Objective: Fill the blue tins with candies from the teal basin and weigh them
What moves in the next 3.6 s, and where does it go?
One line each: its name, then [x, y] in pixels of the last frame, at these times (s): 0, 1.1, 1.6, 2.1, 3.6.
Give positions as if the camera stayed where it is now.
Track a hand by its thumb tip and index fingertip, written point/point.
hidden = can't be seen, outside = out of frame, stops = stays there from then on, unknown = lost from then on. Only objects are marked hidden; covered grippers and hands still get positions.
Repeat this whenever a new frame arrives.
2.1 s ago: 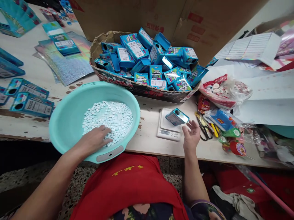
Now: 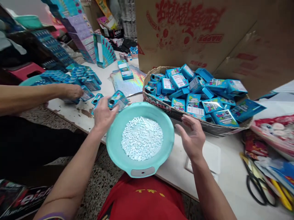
blue candy tin: [118, 101] [215, 153] [215, 152] [217, 153] [156, 138]
left hand: [119, 105]/[114, 99] [162, 144]/[161, 139] [143, 153]/[145, 150] [148, 146]/[146, 148] [152, 134]/[153, 136]
right hand: [177, 126]/[184, 116] [214, 157]/[226, 152] [266, 184]/[267, 183] [223, 162]/[232, 157] [155, 146]/[157, 138]

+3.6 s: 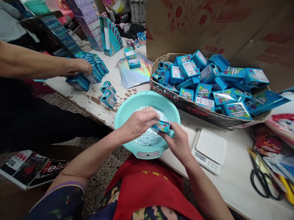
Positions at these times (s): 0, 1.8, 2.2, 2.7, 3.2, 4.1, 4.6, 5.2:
blue candy tin: [161, 126] [119, 92] stops
blue candy tin: [266, 102] [292, 96] [202, 127] [196, 147] [169, 126] [147, 125] [157, 123] [150, 131]
left hand: [158, 119]/[159, 121] [147, 123]/[147, 119] [153, 136]/[156, 133] [140, 124]/[139, 120] [157, 145]/[154, 142] [143, 112]/[146, 114] [141, 110]/[141, 114] [138, 105]/[137, 109]
right hand: [160, 132]/[162, 124] outside [210, 135]/[221, 127] [201, 152]/[202, 141] [170, 133]/[180, 122] [153, 122]/[153, 115] [151, 129]/[155, 120] [146, 135]/[149, 124]

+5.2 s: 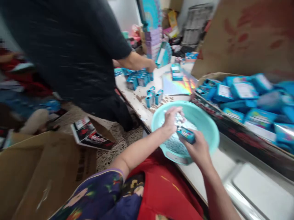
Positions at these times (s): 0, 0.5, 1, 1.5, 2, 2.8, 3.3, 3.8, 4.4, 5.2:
blue candy tin: [186, 135] [190, 134] [190, 132] [194, 131] [209, 131] [195, 132] [187, 133] [187, 132] [191, 132] [194, 132]
left hand: [185, 108]/[181, 111] [194, 110]/[188, 114] [195, 108]/[193, 114] [197, 111]/[198, 113] [194, 152]/[192, 149] [183, 113]/[179, 117] [190, 108]/[185, 113] [191, 108]/[186, 116] [194, 108]/[189, 117] [195, 126]/[190, 121]
right hand: [182, 137]/[186, 130] [185, 137]/[189, 130] [185, 135]/[189, 129] [190, 135]/[195, 128] [203, 131]/[210, 128] [191, 134]/[196, 129] [183, 134]/[187, 128] [184, 134]/[188, 128] [187, 134]/[190, 128] [190, 135]/[195, 129]

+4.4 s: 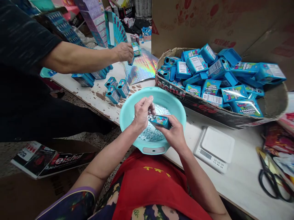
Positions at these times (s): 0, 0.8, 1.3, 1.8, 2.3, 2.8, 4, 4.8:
blue candy tin: [159, 122] [162, 121] [173, 117] [170, 118] [170, 119] [166, 121] [161, 122] [235, 141]
left hand: [154, 97]/[152, 107] [161, 115]/[156, 110] [154, 111]/[152, 112] [148, 140]/[151, 137] [144, 108]/[144, 113] [148, 104]/[147, 110] [148, 91]/[148, 105] [149, 127]/[148, 120]
right hand: [156, 125]/[158, 117] [159, 125]/[162, 117] [167, 124]/[172, 114] [167, 121]/[172, 115] [168, 123]/[173, 115] [165, 124]/[169, 116] [159, 127]/[162, 118] [234, 143]/[245, 140]

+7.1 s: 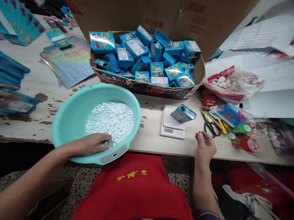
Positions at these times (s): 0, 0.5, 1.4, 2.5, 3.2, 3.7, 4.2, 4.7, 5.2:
blue candy tin: [183, 114] [183, 114] [183, 114] [181, 115] [123, 117] [125, 119] [182, 117] [179, 115] [179, 115]
left hand: [111, 144]/[108, 147] [107, 143]/[109, 147] [93, 119]/[98, 118] [111, 126]/[112, 125] [99, 119]/[111, 118] [92, 113]/[99, 113] [102, 134]/[101, 134] [102, 136]/[101, 133] [101, 133]/[101, 133]
right hand: [200, 133]/[202, 132] [199, 131]/[202, 130] [198, 126]/[200, 124] [180, 118]/[185, 113] [119, 127]/[122, 120] [122, 128]/[124, 117] [181, 119]/[187, 114] [208, 128]/[208, 126] [200, 129]/[202, 128]

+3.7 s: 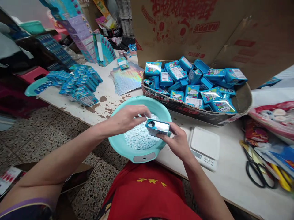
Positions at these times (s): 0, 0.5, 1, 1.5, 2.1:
blue candy tin: [158, 128] [214, 143] [210, 139] [210, 139] [214, 141]
left hand: [145, 118]/[147, 119] [138, 136]/[137, 135] [137, 137]/[136, 135] [137, 135]/[136, 135] [143, 145]/[148, 142]
right hand: [158, 135]/[161, 127] [213, 144]/[222, 142] [252, 167]/[252, 165] [239, 165]/[243, 165] [213, 146]/[226, 141]

